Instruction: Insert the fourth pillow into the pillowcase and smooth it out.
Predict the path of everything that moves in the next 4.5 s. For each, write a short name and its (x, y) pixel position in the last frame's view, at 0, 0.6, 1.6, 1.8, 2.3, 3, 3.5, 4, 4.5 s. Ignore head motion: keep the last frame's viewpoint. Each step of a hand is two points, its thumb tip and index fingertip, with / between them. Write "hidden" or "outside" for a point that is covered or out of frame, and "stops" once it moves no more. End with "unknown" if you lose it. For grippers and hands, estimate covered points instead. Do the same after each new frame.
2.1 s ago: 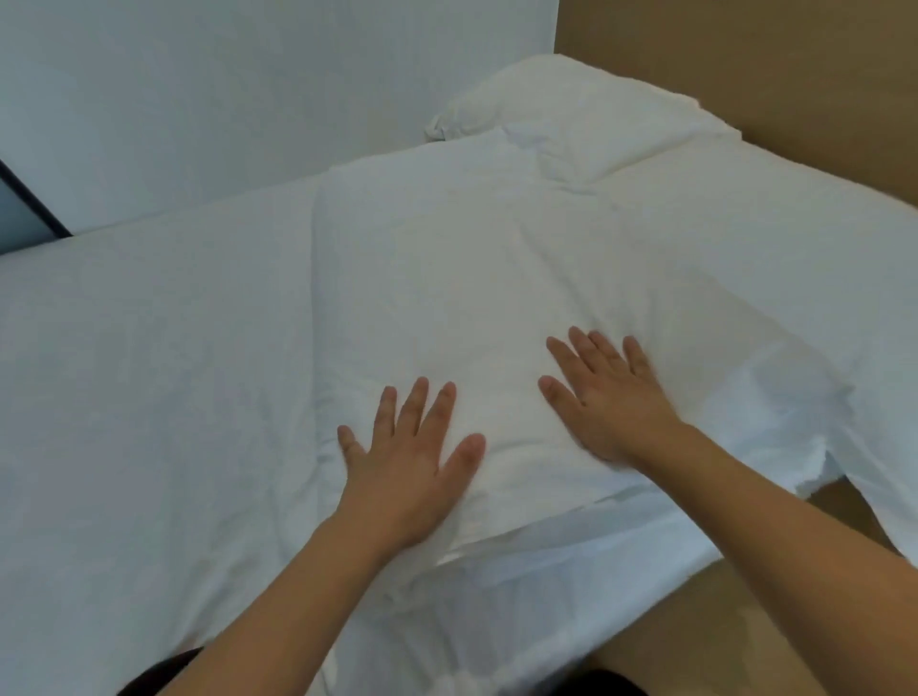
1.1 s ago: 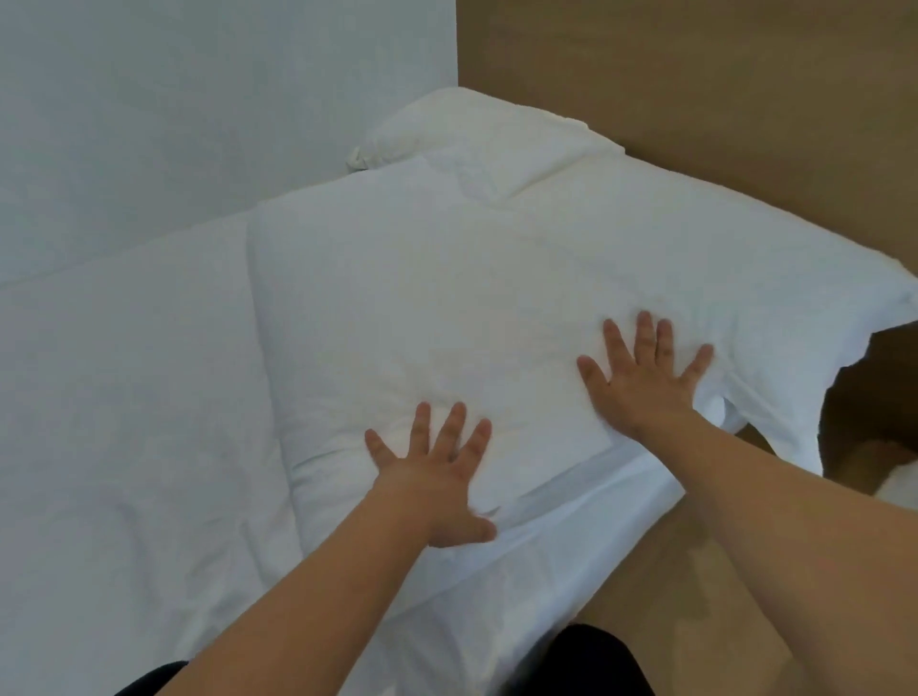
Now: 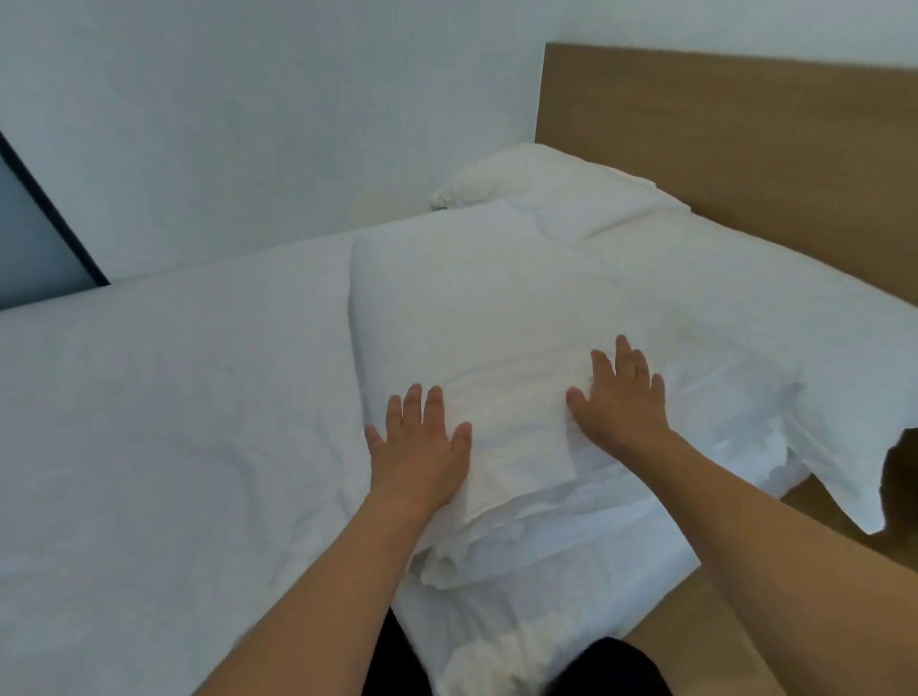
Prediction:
white pillow: (767, 309) (767, 309) (816, 278) (817, 287) outside outside (49, 247) (58, 424) (109, 429)
left hand: (461, 419)/(431, 383) (568, 332)/(554, 293) (798, 298)/(703, 320) (785, 315)/(696, 322) (784, 263)/(754, 262) outside outside (115, 362)/(77, 345) (140, 398)/(109, 384)
right hand: (574, 385)/(598, 350) (658, 322)/(683, 292) (794, 298)/(840, 298) (791, 303)/(826, 319) outside outside outside/(227, 80) (175, 391)/(215, 356) (199, 416)/(225, 386)

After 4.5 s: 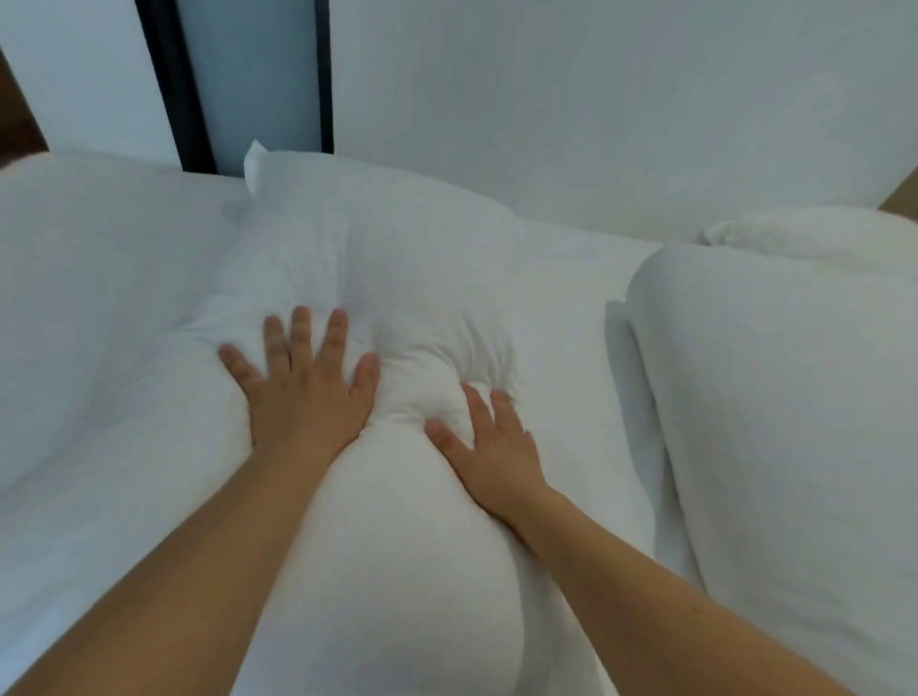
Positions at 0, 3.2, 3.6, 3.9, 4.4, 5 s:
white pillow: (818, 234) outside (892, 341) (882, 317) (884, 314) outside
right hand: (432, 421)/(464, 382) outside outside outside outside outside

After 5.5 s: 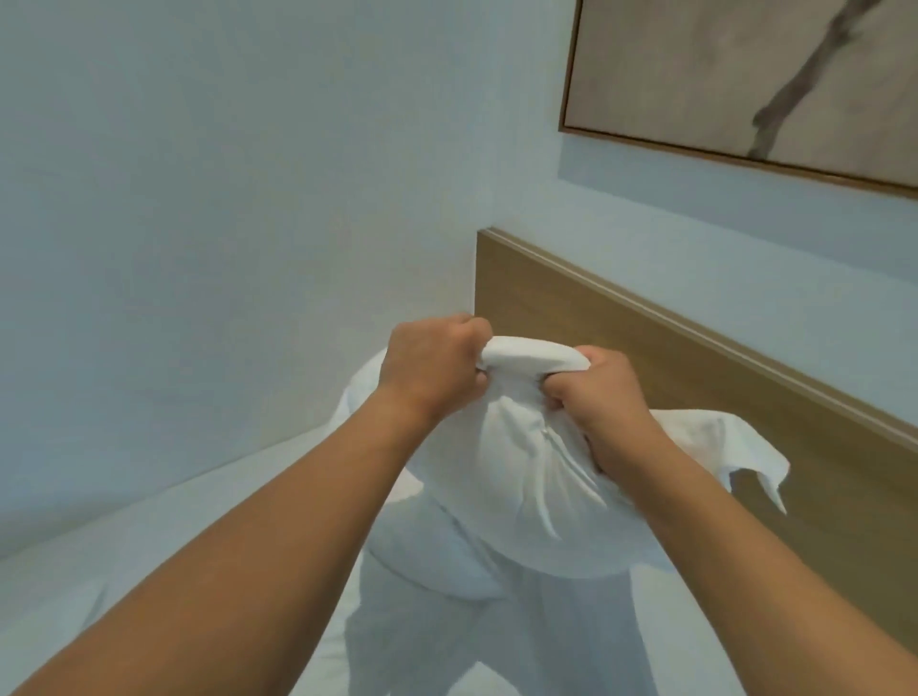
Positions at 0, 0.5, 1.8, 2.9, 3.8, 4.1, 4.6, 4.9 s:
white pillow: (524, 459) (202, 359) outside stops
folded white duvet: (360, 515) (360, 515) (360, 515) (360, 515) outside outside outside outside
left hand: (469, 366)/(468, 353) outside outside outside outside outside outside outside
right hand: (550, 396)/(536, 376) outside outside outside outside outside outside outside

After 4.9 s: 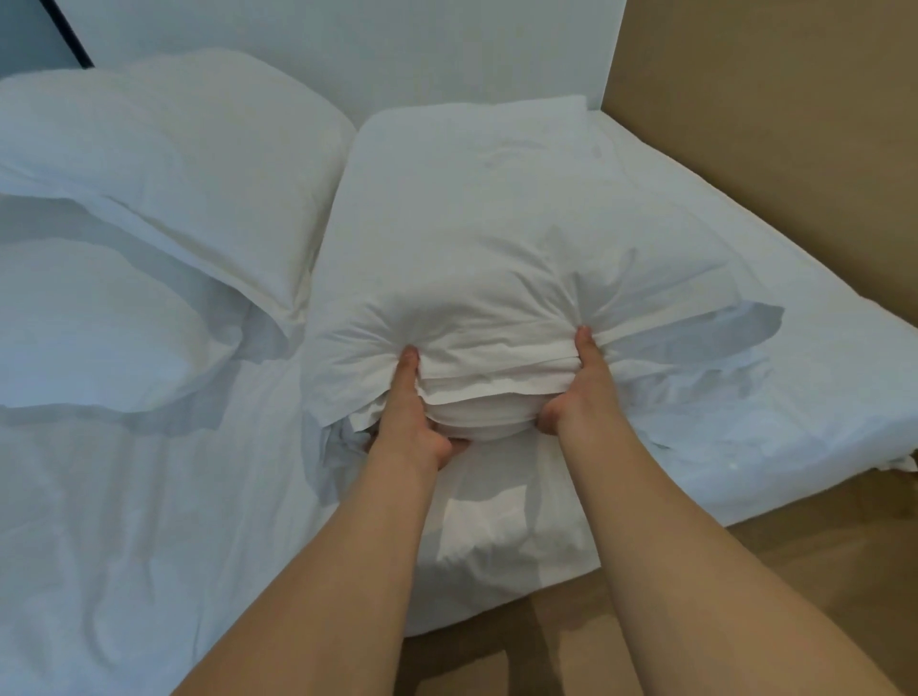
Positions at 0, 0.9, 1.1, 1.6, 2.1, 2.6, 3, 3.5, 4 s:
folded white duvet: (502, 265) (517, 241) (519, 227) (513, 229) (507, 212) (501, 208) (501, 218) (496, 234) (523, 67)
left hand: (428, 338)/(447, 365) (481, 408)/(468, 293) (446, 333)/(458, 264) (419, 309)/(431, 211) (448, 251)/(452, 222) (454, 261)/(465, 209) (452, 291)/(466, 230) (468, 316)/(471, 260) (416, 51)/outside
right hand: (565, 314)/(548, 336) (569, 254)/(548, 272) (562, 230)/(550, 255) (525, 379)/(538, 234) (521, 291)/(527, 173) (529, 324)/(541, 213) (564, 346)/(554, 240) (575, 325)/(570, 298) (632, 35)/outside

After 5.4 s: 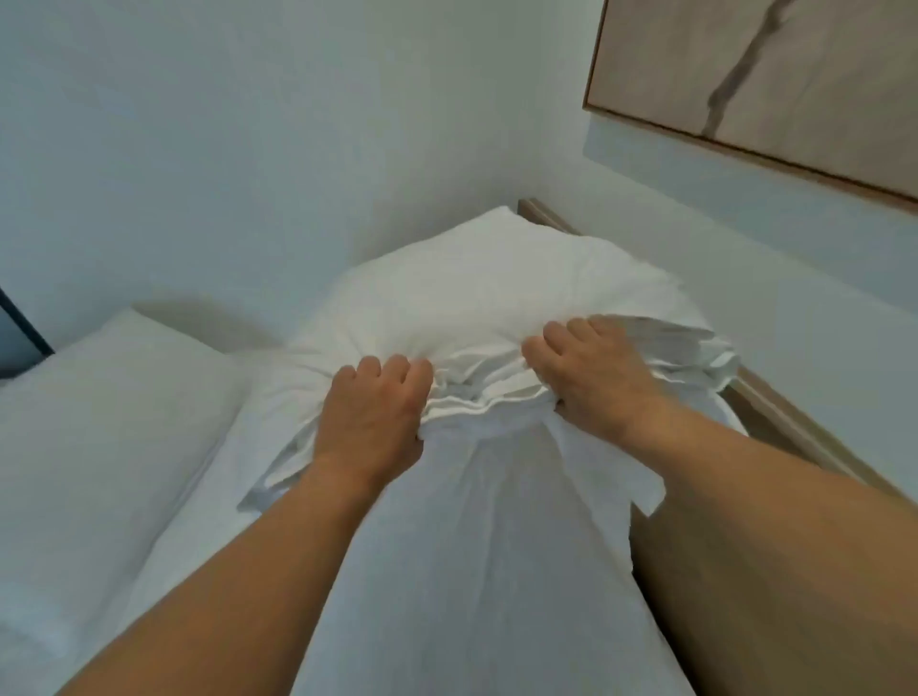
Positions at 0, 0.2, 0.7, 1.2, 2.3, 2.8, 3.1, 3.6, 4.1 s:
folded white duvet: (488, 323) (491, 501) (520, 551) (539, 600) (552, 609) (536, 600) stops
left hand: (396, 426)/(409, 391) (437, 673)/(455, 631) outside/(502, 690) outside (580, 685)/(563, 630) outside/(549, 652) outside outside (363, 673)/(360, 629)
right hand: (560, 368)/(546, 354) (560, 613)/(547, 598) (621, 674)/(604, 652) outside (715, 670)/(702, 657) (626, 636)/(621, 598) (623, 691)/(639, 643) outside (451, 657)/(464, 605)

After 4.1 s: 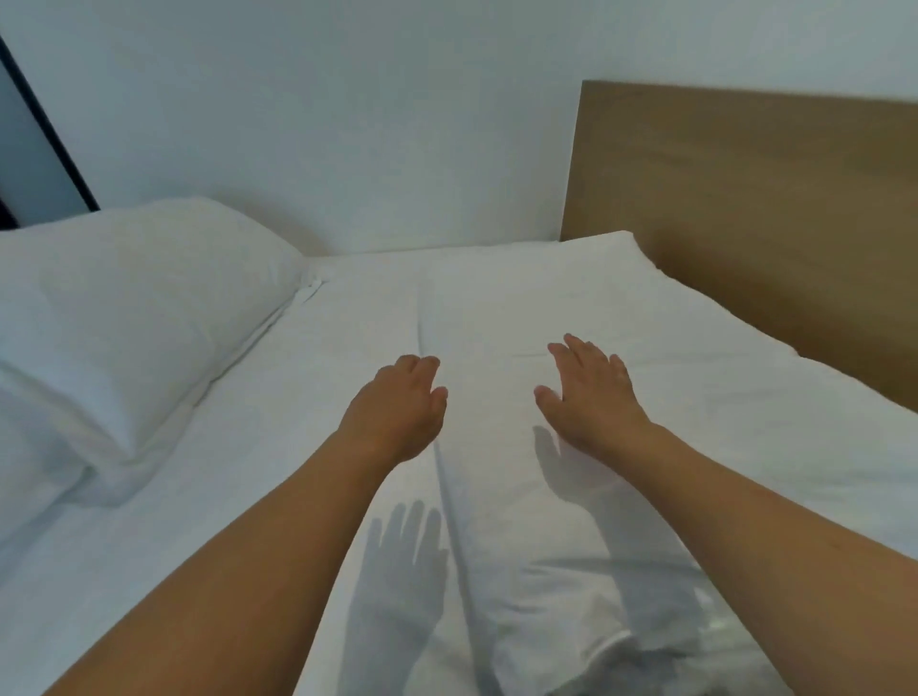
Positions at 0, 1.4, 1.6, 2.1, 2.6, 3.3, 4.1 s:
white pillow: (136, 316) outside outside (34, 301) (193, 173) (691, 344) (580, 329)
left hand: (440, 385)/(433, 357) (76, 283)/(14, 248) (112, 312)/(39, 283) (99, 279)/(100, 294) (186, 90)/(203, 122) (597, 367)/(538, 362) (281, 358)/(288, 347)
right hand: (542, 383)/(553, 342) (127, 312)/(203, 348) (115, 318)/(178, 352) (199, 278)/(206, 284) (359, 68)/(364, 80) (741, 379)/(779, 347) (371, 351)/(394, 316)

